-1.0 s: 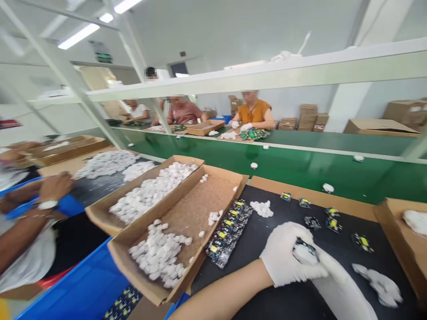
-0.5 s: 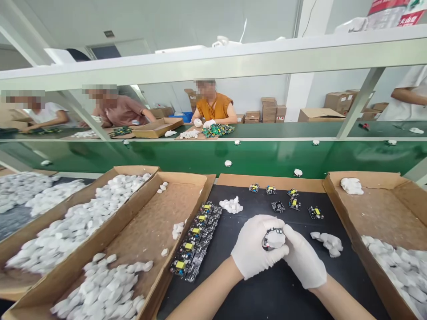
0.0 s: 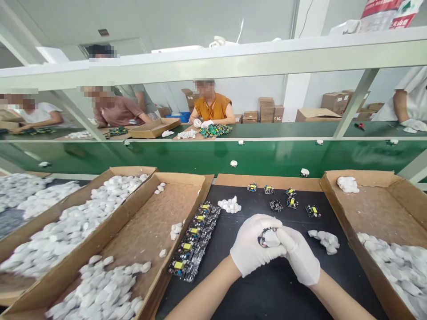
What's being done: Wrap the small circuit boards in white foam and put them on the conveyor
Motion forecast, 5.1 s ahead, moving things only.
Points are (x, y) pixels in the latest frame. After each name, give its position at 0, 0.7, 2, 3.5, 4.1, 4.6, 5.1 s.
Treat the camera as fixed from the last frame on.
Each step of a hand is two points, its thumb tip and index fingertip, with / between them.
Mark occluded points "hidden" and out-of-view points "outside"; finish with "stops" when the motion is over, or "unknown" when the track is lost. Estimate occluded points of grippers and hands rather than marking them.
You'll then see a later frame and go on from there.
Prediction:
left hand: (283, 247)/(281, 227) (278, 240)/(282, 231) (280, 249)/(283, 227) (275, 239)/(280, 226) (285, 260)/(282, 226) (272, 233)/(284, 230) (270, 238)/(282, 232)
right hand: (274, 227)/(270, 243) (266, 234)/(267, 240) (272, 230)/(272, 239) (268, 235)/(269, 244) (274, 235)/(263, 242) (265, 242)/(269, 234) (266, 239)/(262, 234)

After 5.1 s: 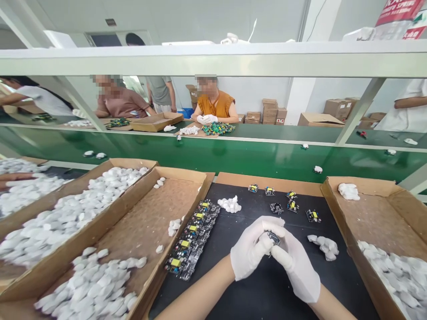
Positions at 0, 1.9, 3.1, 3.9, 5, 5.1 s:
small circuit board with white foam: (272, 240) (254, 244) (250, 238) (280, 182) (300, 177) (300, 177)
left hand: (273, 241)/(284, 236) (286, 253)/(279, 230) (282, 249)/(280, 221) (259, 212)/(264, 206) (238, 213)/(241, 201) (237, 212)/(240, 206)

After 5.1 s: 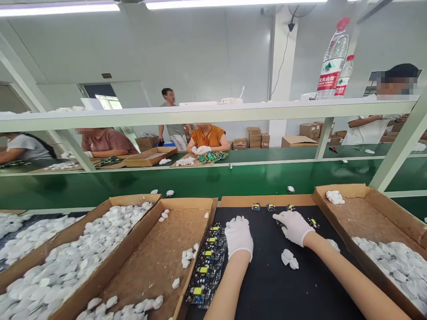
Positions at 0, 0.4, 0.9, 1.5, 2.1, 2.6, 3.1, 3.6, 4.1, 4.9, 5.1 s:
small bunch of white foam pieces: (289, 259) (289, 259) (288, 258) (280, 247) (279, 241) (280, 245) (282, 241) (283, 238) stops
white foam piece: hidden hidden (246, 224) (246, 221) (275, 232) (286, 229) (293, 221) (298, 215) hidden hidden hidden
left hand: (245, 231)/(247, 225) (245, 227)/(247, 227) (245, 219)/(242, 218) (250, 215)/(246, 214) (281, 234)/(277, 244) (284, 238)/(284, 246) (270, 222)/(280, 226) (273, 224)/(277, 221) (264, 224)/(271, 224) (277, 230)/(274, 225) (276, 229)/(274, 225)
right hand: (284, 230)/(273, 219) (282, 224)/(278, 221) (287, 263)/(279, 256) (280, 246)/(274, 241) (279, 227)/(275, 234) (285, 220)/(279, 224) (277, 238)/(269, 225) (300, 212)/(292, 213) (283, 232)/(277, 217) (285, 230)/(277, 220) (285, 233)/(275, 222)

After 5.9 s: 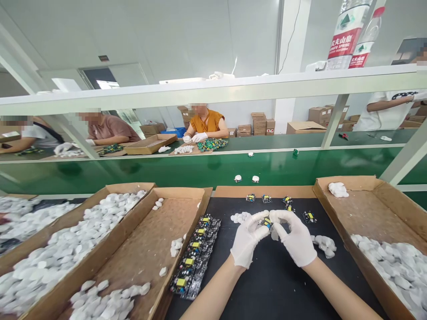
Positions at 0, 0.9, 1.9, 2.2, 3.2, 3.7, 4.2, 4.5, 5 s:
small black circuit board: (268, 223) (268, 228) (270, 237) (269, 235) (267, 238) stops
white foam piece: (277, 217) (274, 230) (273, 237) (271, 237) stops
left hand: (270, 227)/(268, 213) (264, 232)/(270, 218) (279, 241)/(279, 226) (277, 244)/(276, 224) (282, 247)/(275, 228) (278, 246)/(276, 224) (273, 240)/(272, 225) (272, 241)/(276, 228) (272, 242)/(276, 227)
right hand: (274, 221)/(272, 213) (272, 226)/(265, 212) (268, 233)/(266, 234) (269, 234)/(269, 237) (275, 229)/(266, 235) (267, 236)/(263, 232) (266, 238)/(261, 241) (267, 246)/(267, 244) (266, 241)/(263, 239)

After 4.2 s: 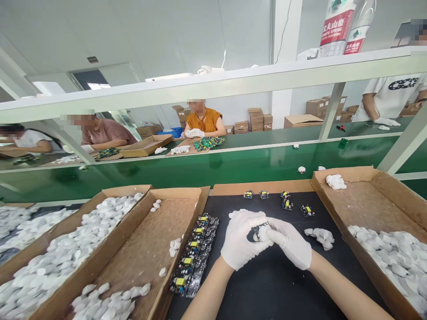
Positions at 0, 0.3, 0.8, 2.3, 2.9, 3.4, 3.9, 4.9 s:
small black circuit board: (260, 233) (264, 235) (263, 235) (259, 233) (253, 230) (258, 173) (267, 166) (328, 164)
white foam piece: (264, 233) (268, 234) (265, 234) (261, 232) (254, 229) (260, 174) (277, 172) (328, 164)
left hand: (270, 235)/(268, 221) (269, 236)/(272, 223) (269, 237)/(272, 223) (264, 230)/(267, 220) (270, 233)/(269, 219) (254, 222)/(244, 201) (243, 221)/(246, 214) (240, 219)/(243, 218)
right hand: (262, 234)/(257, 237) (264, 242)/(264, 240) (262, 237)/(259, 235) (258, 234)/(260, 238) (264, 221)/(262, 232) (266, 174)/(265, 180) (260, 170)/(260, 167) (273, 219)/(270, 214)

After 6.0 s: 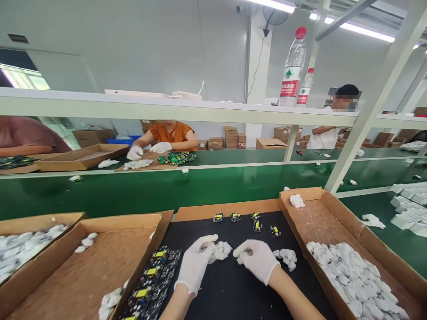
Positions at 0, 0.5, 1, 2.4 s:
small bunch of white foam pieces: (242, 258) (239, 258) (237, 265) (251, 281)
left hand: (215, 245)/(216, 238) (216, 236)/(218, 231) (231, 246)/(232, 241) (247, 282)/(253, 274)
right hand: (243, 258)/(236, 257) (241, 242)/(234, 234) (234, 249)/(231, 254) (253, 276)/(250, 278)

